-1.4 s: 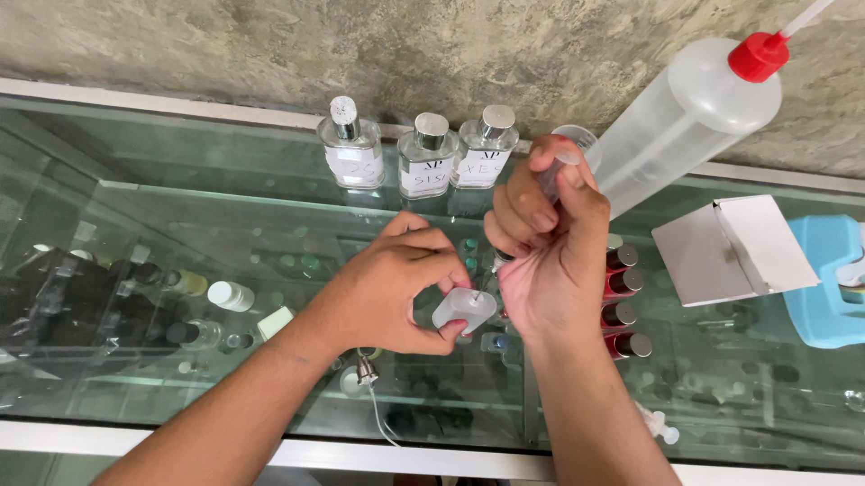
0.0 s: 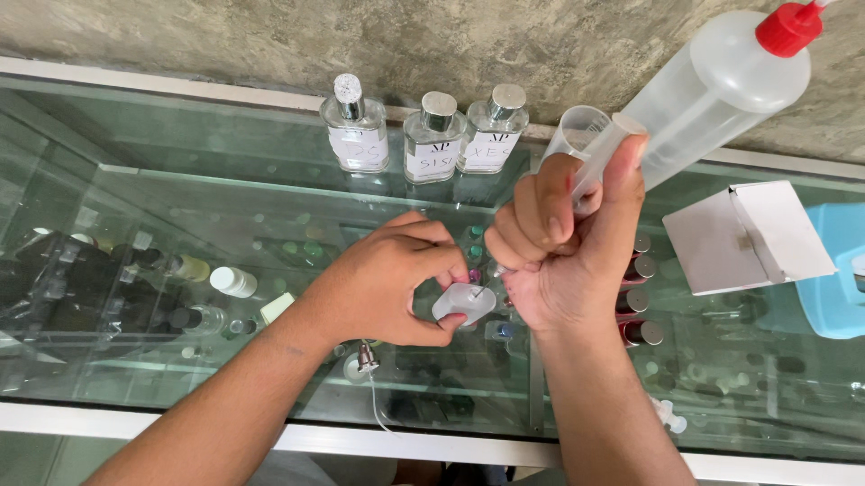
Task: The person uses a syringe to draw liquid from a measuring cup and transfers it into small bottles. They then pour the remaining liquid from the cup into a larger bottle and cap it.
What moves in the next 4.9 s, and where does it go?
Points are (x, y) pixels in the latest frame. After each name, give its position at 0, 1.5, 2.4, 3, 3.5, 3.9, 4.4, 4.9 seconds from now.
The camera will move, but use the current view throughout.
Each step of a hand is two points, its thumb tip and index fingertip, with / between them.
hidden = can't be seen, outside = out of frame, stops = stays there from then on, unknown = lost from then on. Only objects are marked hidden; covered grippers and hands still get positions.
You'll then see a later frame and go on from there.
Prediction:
clear plastic syringe with needle: (557, 213) (577, 222) (551, 234) (541, 239) (501, 212) (508, 199) (516, 196) (533, 188)
right hand: (635, 146)/(564, 234) (737, 167)/(591, 279) (624, 178)/(572, 227) (581, 197)/(573, 217) (530, 181)/(499, 200) (528, 150)/(511, 168) (546, 144)/(511, 153) (573, 140)/(525, 142)

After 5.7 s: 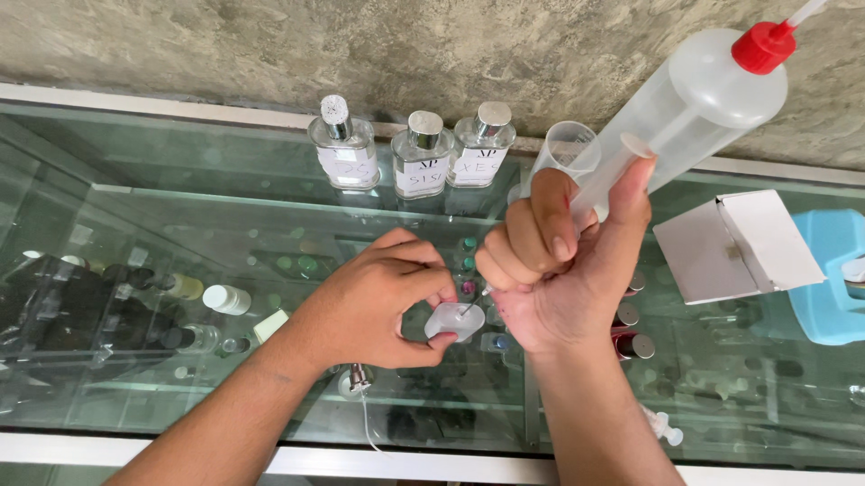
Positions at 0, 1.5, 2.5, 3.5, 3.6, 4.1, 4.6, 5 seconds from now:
clear plastic syringe with needle: (554, 227) (562, 265) (552, 269) (683, 356) (691, 390) (614, 436) (597, 428) (597, 441)
right hand: (641, 171)/(567, 251) (715, 248)/(596, 305) (639, 232)/(596, 295) (779, 414)/(774, 409) (764, 459)/(778, 433) (632, 469)/(664, 463) (605, 449)/(601, 444) (670, 436)/(661, 417)

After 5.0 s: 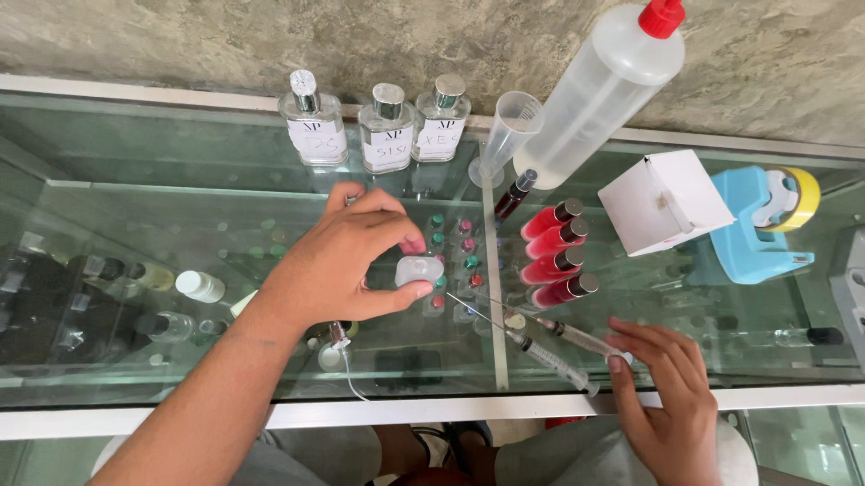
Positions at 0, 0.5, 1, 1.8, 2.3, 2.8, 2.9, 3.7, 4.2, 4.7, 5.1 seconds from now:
slim dark red bottle: (511, 200) (511, 200) (492, 255) (456, 359) (462, 357) (463, 358) (462, 359) (462, 360) (455, 360) (452, 358) (448, 358)
spray top with clear cap: (526, 181) (526, 181) (504, 239) (462, 349) (471, 346) (472, 347) (471, 348) (466, 354) (469, 351) (462, 347) (460, 349)
left hand: (426, 289)/(415, 257) (500, 242)/(524, 188) (479, 199)/(528, 182) (456, 364)/(480, 343) (464, 359)/(485, 327) (467, 361)/(474, 326) (465, 362)/(472, 325) (509, 381)/(466, 306) (468, 373)/(484, 317) (488, 345)/(444, 345) (488, 326)/(443, 349)
right hand: (617, 358)/(609, 343) (603, 359)/(604, 332) (638, 370)/(636, 345) (457, 370)/(458, 335) (459, 367)/(457, 340) (461, 367)/(458, 334) (461, 367)/(456, 333) (455, 371)/(453, 336) (464, 363)/(462, 334) (456, 363)/(458, 341) (455, 366)/(460, 340)

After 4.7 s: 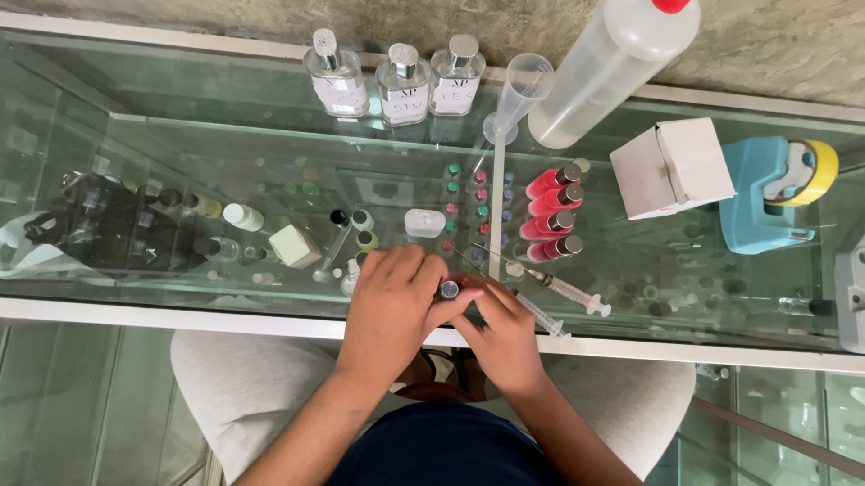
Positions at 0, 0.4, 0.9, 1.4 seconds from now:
spray top with clear cap: (450, 289) (448, 290) (452, 295) (408, 278)
left hand: (473, 289)/(436, 286) (473, 274)/(435, 289) (448, 310)/(468, 273) (423, 293)/(424, 270)

